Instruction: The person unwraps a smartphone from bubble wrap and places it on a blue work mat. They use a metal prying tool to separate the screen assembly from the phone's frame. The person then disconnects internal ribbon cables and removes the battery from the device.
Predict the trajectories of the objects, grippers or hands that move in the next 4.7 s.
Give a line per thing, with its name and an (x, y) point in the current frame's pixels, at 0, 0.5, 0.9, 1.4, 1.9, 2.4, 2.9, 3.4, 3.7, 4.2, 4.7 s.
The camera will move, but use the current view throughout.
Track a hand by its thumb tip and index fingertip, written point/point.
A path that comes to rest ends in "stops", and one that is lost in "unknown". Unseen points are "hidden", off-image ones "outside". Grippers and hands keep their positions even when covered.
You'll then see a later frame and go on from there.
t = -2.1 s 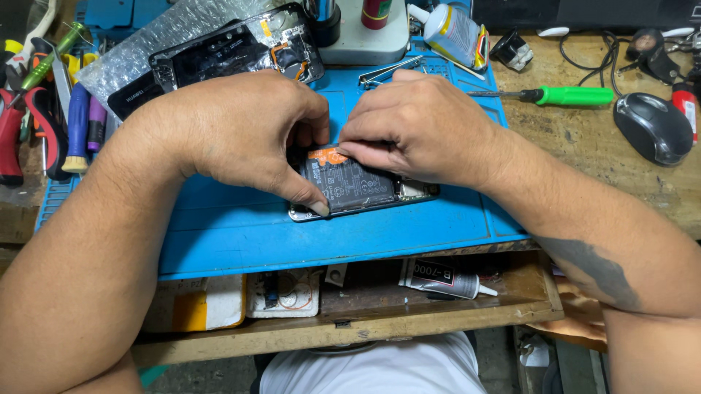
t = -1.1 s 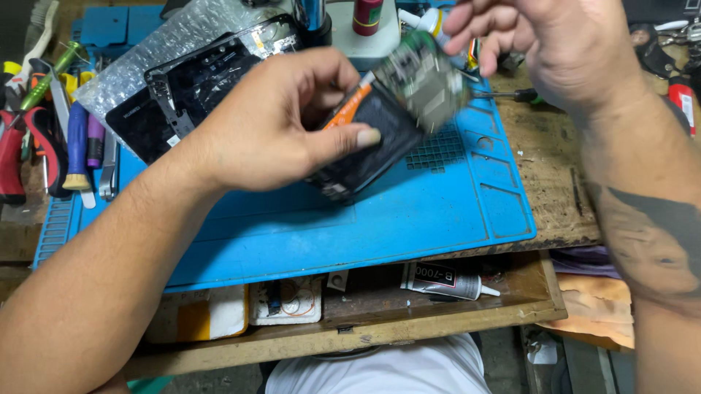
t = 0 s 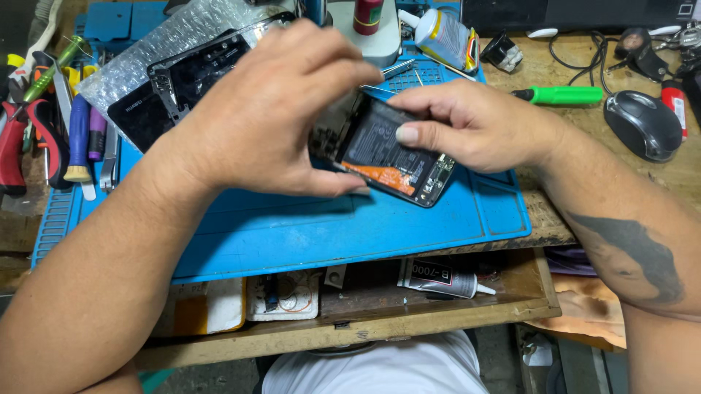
opened smartphone body: (381, 148) (369, 174) (357, 174) (348, 177) stops
black phone battery: (386, 148) (343, 176) stops
left hand: (355, 185)/(367, 74) (351, 215)/(329, 141) (349, 220)/(321, 144) (345, 222)/(319, 147) stops
right hand: (403, 135)/(374, 125) (392, 158)/(385, 126) (389, 190)/(372, 176) (379, 198)/(363, 184) (378, 200)/(362, 187) (382, 199)/(363, 185) (379, 201)/(366, 186) (379, 202)/(363, 186) (378, 202)/(362, 184) (379, 202)/(364, 184) (383, 190)/(367, 172)

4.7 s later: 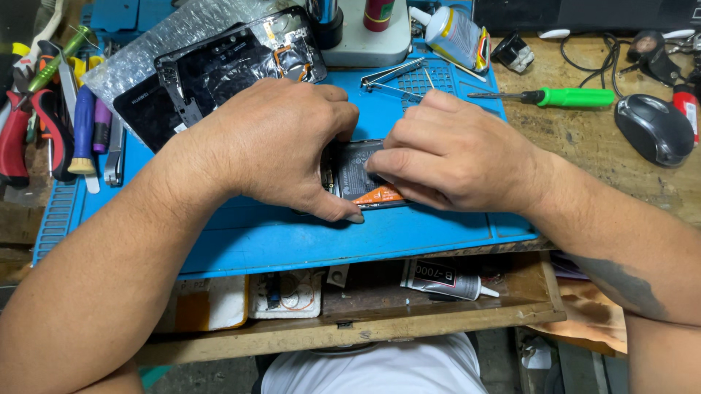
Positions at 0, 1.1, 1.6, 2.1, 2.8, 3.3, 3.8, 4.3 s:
left hand: (350, 222)/(330, 143) (348, 221)/(330, 144) (347, 215)/(332, 140) (349, 216)/(338, 142) (348, 213)/(334, 140) (347, 212)/(334, 138) stops
right hand: (391, 190)/(376, 170) (393, 200)/(385, 178) (399, 183)/(383, 163) (375, 196)/(376, 179) (396, 196)/(398, 185) (406, 186)/(386, 167) (398, 206)/(399, 190) (398, 201)/(388, 165)

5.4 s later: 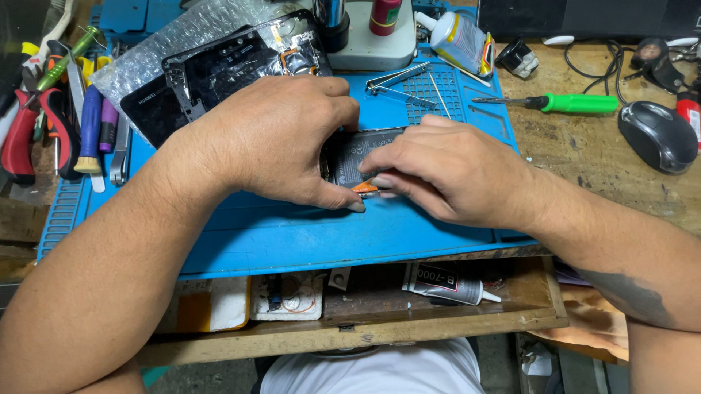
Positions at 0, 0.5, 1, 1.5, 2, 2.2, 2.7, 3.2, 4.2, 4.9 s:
opened smartphone body: (353, 162) (354, 168) (354, 167) (358, 165) (360, 164) (360, 164) (362, 164) (367, 162) (362, 164) (364, 157)
left hand: (351, 210)/(334, 136) (330, 152)/(335, 121) (334, 158)/(332, 123) (337, 166)/(335, 124) (347, 191)/(342, 137) (344, 190)/(337, 136) (332, 173)/(344, 154) (335, 194)/(349, 188) (340, 203)/(349, 126) (355, 215)/(361, 124)
right hand: (383, 196)/(373, 172) (379, 204)/(376, 183) (377, 203)/(365, 179) (376, 205)/(375, 189) (378, 202)/(384, 178) (377, 204)/(381, 184) (377, 208)/(383, 192) (380, 206)/(378, 185) (396, 220)/(390, 193) (397, 180)/(400, 166)

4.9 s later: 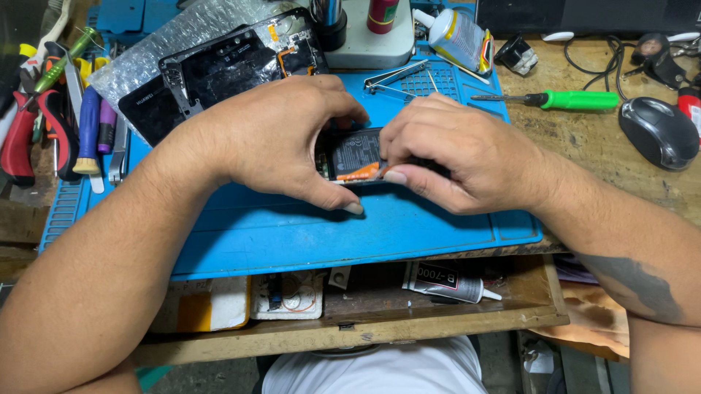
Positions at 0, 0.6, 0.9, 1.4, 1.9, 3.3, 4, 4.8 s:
opened smartphone body: (361, 155) (397, 72) (378, 80) (366, 67) (373, 72) (385, 90) (382, 89) (358, 76)
black phone battery: (360, 153) (382, 111) (396, 85) (392, 81) (388, 95) (393, 104) (391, 104) (416, 74)
left hand: (353, 213)/(358, 122) (365, 123)/(317, 125) (381, 146)/(397, 103) (376, 150)/(381, 28) (389, 170)/(395, 30) (384, 180)/(411, 47) (381, 181)/(412, 45) (365, 156)/(390, 9)
right hand: (395, 178)/(398, 164) (460, 61)/(464, 57) (409, 135)/(431, 122) (393, 149)/(412, 134) (392, 158)/(406, 147) (396, 161)/(408, 164) (401, 161)/(414, 167) (423, 105)/(452, 112)

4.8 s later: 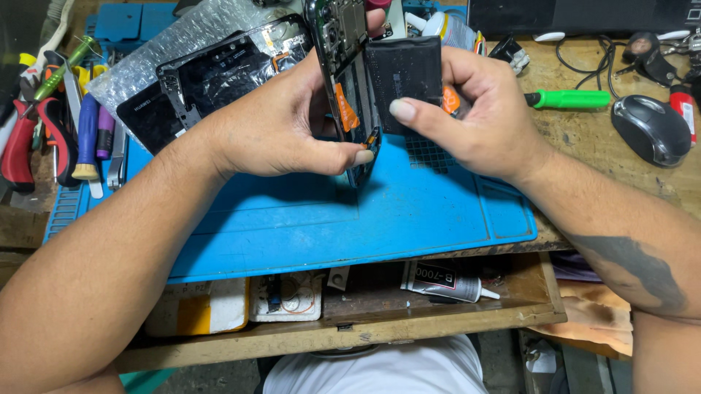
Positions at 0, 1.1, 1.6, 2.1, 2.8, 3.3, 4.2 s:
opened smartphone body: (346, 82) (323, 81) (333, 147) (352, 182) (359, 188) (353, 190) (353, 190)
black phone battery: (404, 79) (432, 43) (464, 35) (455, 42) (437, 47) (380, 53) (410, 50)
left hand: (356, 160)/(376, 17) (347, 101)/(373, 65) (346, 172)/(365, 121) (363, 201)/(380, 139) (374, 223)/(389, 133) (366, 79)/(379, 71) (360, 105)/(361, 84)
right hand: (412, 109)/(440, 115) (439, 50)/(455, 4) (467, 12)/(459, 1) (456, 27)/(448, 17) (435, 53)/(444, 36) (392, 112)/(410, 71) (433, 52)/(421, 20)

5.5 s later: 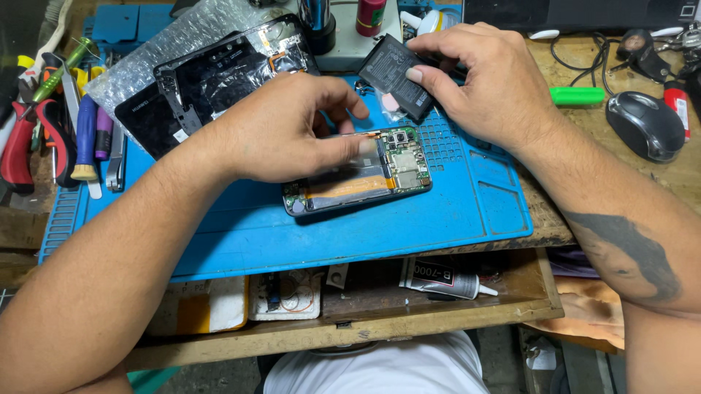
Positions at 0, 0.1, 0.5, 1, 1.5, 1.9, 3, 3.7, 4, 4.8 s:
opened smartphone body: (357, 172) (356, 167) (373, 88) (375, 80) (368, 86) (361, 88) (357, 94) (352, 90) (355, 84) (359, 86)
black phone battery: (399, 77) (399, 75) (424, 93) (424, 93) (424, 93) (424, 93) (424, 93) (424, 93) hidden hidden
clear plastic film: hidden hidden hidden (372, 102) (370, 108) (371, 110) (367, 116) (353, 118) (363, 107) (351, 122)
left hand: (366, 151)/(361, 126) (358, 159)/(367, 140) (351, 78)/(360, 63) (354, 85)/(363, 52) (316, 12)/(399, 27) (302, 14)/(396, 28) (299, 35)/(368, 7) (288, 32)/(396, 59) (291, 30)/(392, 40) (297, 50)/(395, 18)
right hand: (415, 72)/(416, 47) (417, 65)/(419, 46) outside/(457, 26) (383, 110)/(424, 91) (396, 87)/(416, 92) (393, 86)/(411, 85) (379, 102)/(398, 101) (363, 149)/(380, 125) (348, 140)/(391, 93) (374, 142)/(366, 142)

